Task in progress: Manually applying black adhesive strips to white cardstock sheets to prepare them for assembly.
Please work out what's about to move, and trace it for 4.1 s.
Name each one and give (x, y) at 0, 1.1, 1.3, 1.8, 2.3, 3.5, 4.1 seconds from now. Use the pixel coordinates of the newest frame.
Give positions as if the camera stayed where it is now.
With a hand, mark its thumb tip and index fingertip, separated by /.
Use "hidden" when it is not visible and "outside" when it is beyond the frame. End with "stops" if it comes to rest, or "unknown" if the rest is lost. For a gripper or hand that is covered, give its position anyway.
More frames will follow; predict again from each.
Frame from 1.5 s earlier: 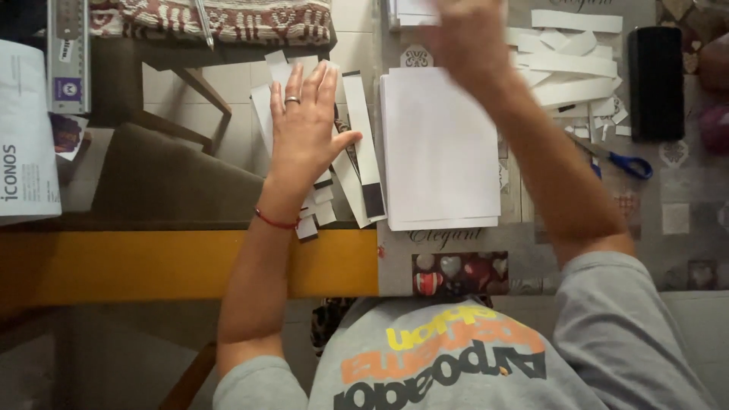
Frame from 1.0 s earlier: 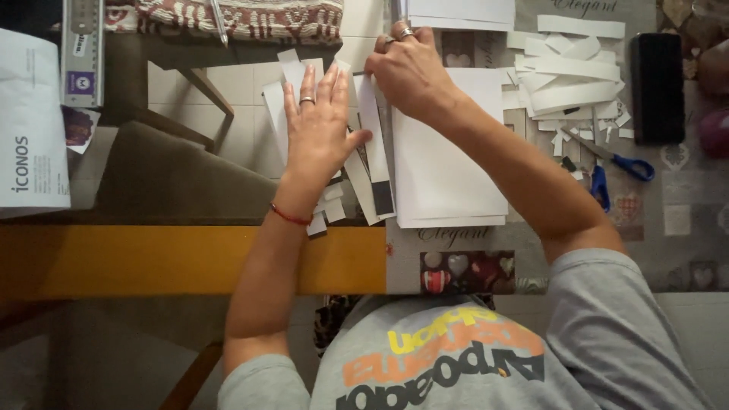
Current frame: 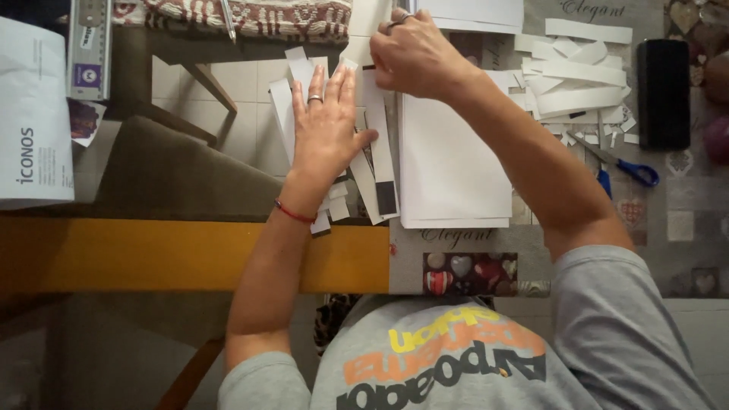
black adhesive strip with white backing: (377, 125) (391, 94) (389, 95) (385, 117) (410, 99) (533, 99) (472, 114)
black adhesive strip: hidden (393, 84) (393, 82) (400, 61) (370, 83) hidden (336, 96)
left hand: (376, 134)/(350, 70) (390, 102)/(378, 107) (388, 104)/(378, 106) (384, 97)/(383, 55) (361, 83)/(391, 93) (384, 101)/(353, 55) (418, 146)/(404, 83)
right hand: (387, 68)/(390, 64) (398, 95)/(412, 100) (391, 99)/(403, 90) (409, 79)/(416, 77) (429, 85)/(433, 81) (600, 97)/(625, 96) (525, 118)/(530, 106)

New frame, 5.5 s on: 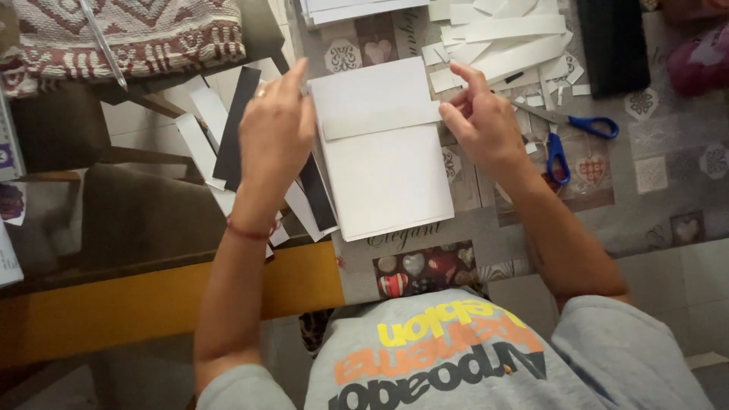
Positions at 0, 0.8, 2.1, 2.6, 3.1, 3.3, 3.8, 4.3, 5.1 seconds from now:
left hand: (311, 103)/(314, 64) (327, 136)/(304, 89) (346, 158)/(311, 94) (346, 157)/(315, 97) (347, 158)/(304, 90) (347, 158)/(303, 90) (345, 154)/(303, 98) (348, 180)/(313, 113) (360, 174)/(310, 110)
right hand: (441, 110)/(452, 68) (439, 105)/(455, 55) (432, 76)/(407, 28) (443, 84)/(449, 87) (434, 101)/(440, 111) (436, 96)/(439, 106) (440, 93)/(440, 105) (437, 132)/(437, 123) (435, 105)/(439, 114)

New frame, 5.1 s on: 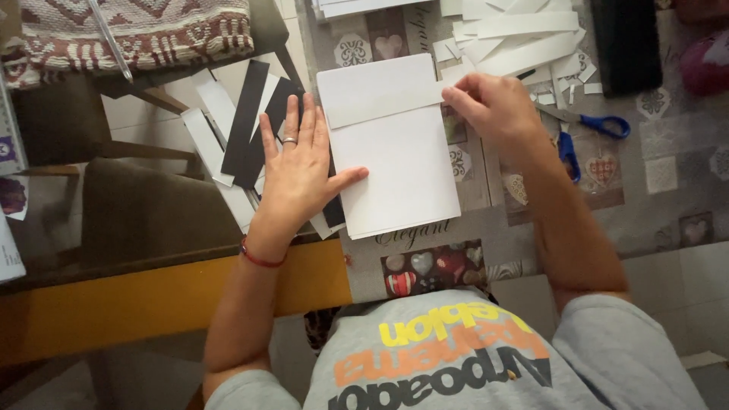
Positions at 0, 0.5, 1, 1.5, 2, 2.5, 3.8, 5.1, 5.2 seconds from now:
black adhesive strip with white backing: (387, 105) (385, 106) (385, 108) (417, 106) (475, 88) (485, 103) (506, 119) (504, 124) (506, 125)
blue-handled scissors: (568, 122) (568, 122) (568, 122) (568, 122) (570, 128) (580, 141) (541, 172) (545, 173) (550, 172)
left hand: (368, 171)/(318, 105) (368, 172)/(318, 106) (368, 171)/(318, 105) (415, 122)/(403, 74) (462, 95)/(447, 101) (488, 116)/(475, 111) (505, 131)/(492, 135) stops
right hand: (445, 102)/(449, 111) (440, 92)/(443, 101) (442, 92)/(445, 105) (483, 95)/(483, 103) (578, 166)/(609, 126) (596, 177)/(607, 148) (521, 212)/(526, 190) (523, 203)/(529, 197) (529, 198)/(535, 193)

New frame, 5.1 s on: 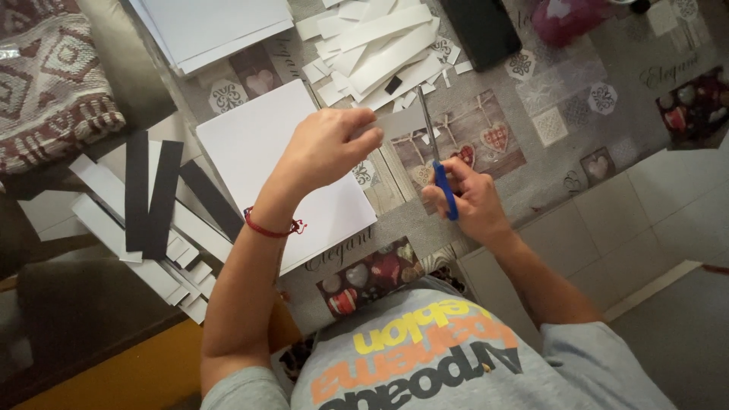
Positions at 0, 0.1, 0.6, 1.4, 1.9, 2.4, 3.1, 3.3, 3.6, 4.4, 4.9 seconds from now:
black adhesive strip with white backing: (376, 125) (378, 126) (370, 120) (278, 163) (233, 162) (231, 154) stops
blue-handled scissors: (436, 157) (440, 155) (476, 121) (466, 114) stops
left hand: (379, 132)/(371, 140) (379, 131)/(371, 141) (373, 129)/(365, 139) (284, 169)/(298, 162) (249, 173)/(247, 141) (247, 175)/(228, 131) (256, 180)/(233, 132) (259, 181)/(235, 131) (260, 183)/(234, 129) (258, 184)/(229, 132) (261, 184)/(235, 132)
right hand: (424, 191)/(429, 184) (427, 186)/(433, 179) (489, 145)/(506, 113) (278, 131)/(267, 128) (232, 146)/(230, 142) (237, 162)/(226, 151) (231, 160)/(232, 155) (231, 158)/(229, 155) (235, 153)/(230, 149) (234, 160)/(230, 151) (240, 157)/(230, 150)

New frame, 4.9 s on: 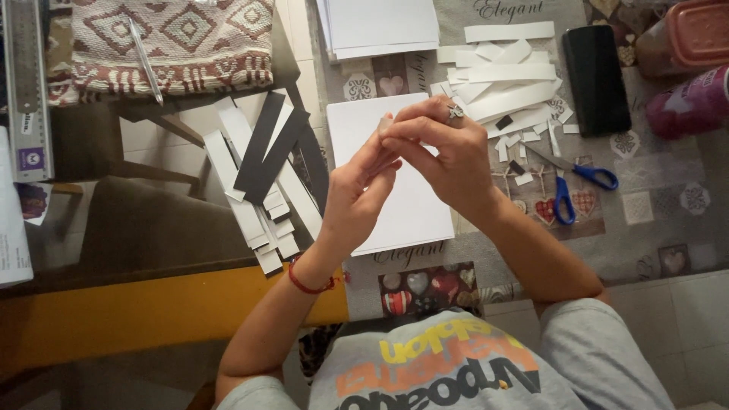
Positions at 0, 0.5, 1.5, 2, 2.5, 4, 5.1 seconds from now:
black adhesive strip with white backing: (384, 130) (384, 130) (383, 130) (382, 129) (385, 129) (392, 126) (402, 133)
left hand: (391, 166)/(390, 117) (389, 166)/(388, 116) (389, 168)/(387, 117) (387, 167)/(386, 115) (389, 169)/(382, 115) (350, 142)/(360, 143) (338, 134)/(352, 113)
right hand: (390, 137)/(387, 129) (386, 139)/(384, 126) (384, 140)/(387, 136) (384, 136)/(383, 129) (391, 138)/(392, 138) (520, 108)/(537, 77) (459, 128)/(464, 124)

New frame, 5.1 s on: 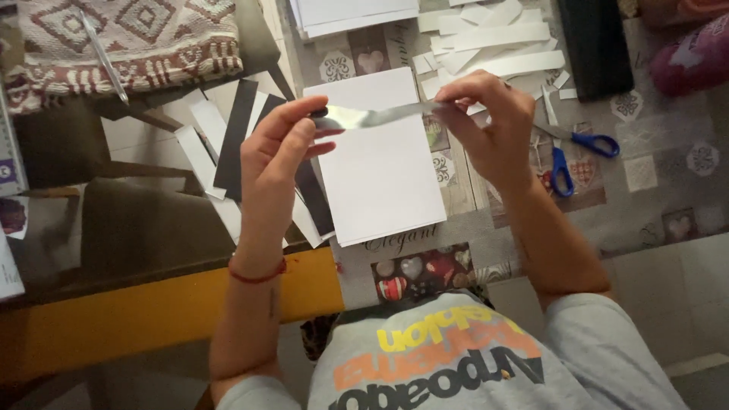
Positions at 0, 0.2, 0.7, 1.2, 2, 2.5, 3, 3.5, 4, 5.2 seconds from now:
black adhesive strip with white backing: (376, 116) (396, 96) (387, 103) (368, 105) (372, 123) (366, 116) stops
left hand: (305, 123)/(320, 98) (316, 128)/(324, 103) (323, 132)/(327, 125) (314, 120)/(312, 111) (318, 129)/(318, 118) (314, 122)/(315, 102) stops
right hand: (438, 104)/(444, 100) (437, 99)/(435, 100) (443, 88)/(432, 70) (433, 91)/(435, 88) (419, 99)/(426, 102) (416, 96)/(422, 99) stops

